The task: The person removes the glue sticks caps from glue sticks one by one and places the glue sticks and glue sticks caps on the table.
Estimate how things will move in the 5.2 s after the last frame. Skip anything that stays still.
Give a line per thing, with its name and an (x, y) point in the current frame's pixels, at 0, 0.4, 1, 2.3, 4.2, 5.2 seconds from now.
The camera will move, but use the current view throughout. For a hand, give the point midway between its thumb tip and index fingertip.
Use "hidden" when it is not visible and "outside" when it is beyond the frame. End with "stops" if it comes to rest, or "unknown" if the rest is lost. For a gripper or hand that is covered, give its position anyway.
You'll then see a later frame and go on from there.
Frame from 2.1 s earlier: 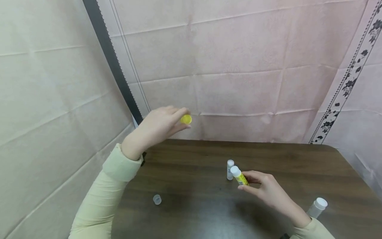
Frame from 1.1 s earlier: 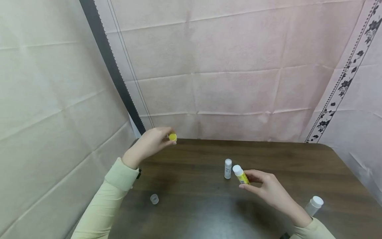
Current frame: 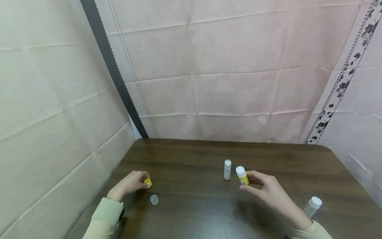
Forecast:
yellow glue stick: (242, 176) (252, 170) (276, 188) (333, 224) (337, 222) (337, 222)
left hand: (148, 184) (148, 185) (148, 184) (148, 185) (152, 174) (197, 170)
right hand: (239, 182) (248, 177) (271, 194) (323, 228) unknown

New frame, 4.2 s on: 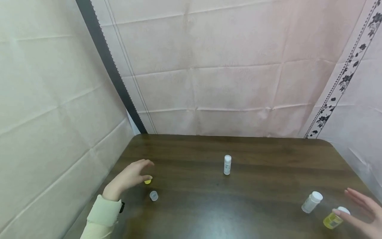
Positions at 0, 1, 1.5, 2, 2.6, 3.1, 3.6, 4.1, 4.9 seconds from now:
small white glue stick: (227, 165) (227, 165) (227, 165) (226, 168) (227, 167) (231, 149) (231, 163) (231, 167) (233, 184)
clear glue stick cap: (228, 158) (228, 158) (228, 158) (227, 161) (228, 159) (232, 139) (230, 152) (230, 156) hidden
left hand: (151, 171) (196, 166) (200, 171) (203, 173) (205, 173) (206, 175) (204, 166) (213, 153) (229, 166)

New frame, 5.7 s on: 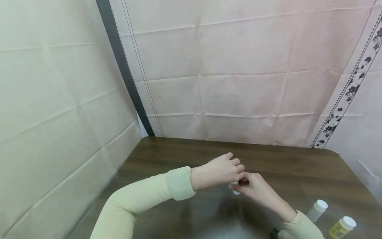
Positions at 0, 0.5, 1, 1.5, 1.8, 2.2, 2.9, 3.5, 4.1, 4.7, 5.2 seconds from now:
small white glue stick: (236, 188) (236, 185) (234, 185) (234, 184) (235, 183) (237, 185) (248, 182) (252, 183) (252, 184) (251, 184) (264, 179)
clear glue stick cap: hidden hidden hidden hidden hidden (222, 163) (193, 153) (188, 167) (183, 182) (181, 186) (182, 186)
left hand: (235, 173) (231, 173) (229, 173) (226, 167) (224, 158) (219, 162) (194, 157) (188, 171) (183, 185) (181, 188) (181, 188)
right hand: (231, 187) (230, 187) (227, 186) (229, 187) (230, 188) (232, 189) (244, 186) (246, 187) (247, 187) (247, 187) (259, 181)

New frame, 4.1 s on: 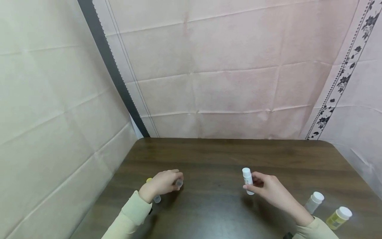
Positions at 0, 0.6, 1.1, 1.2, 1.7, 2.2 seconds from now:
small white glue stick: (248, 181) (248, 181) (260, 175) (263, 174) (273, 176) (277, 175)
right hand: (243, 184) (243, 184) (255, 178) (258, 177) (271, 178) (274, 177)

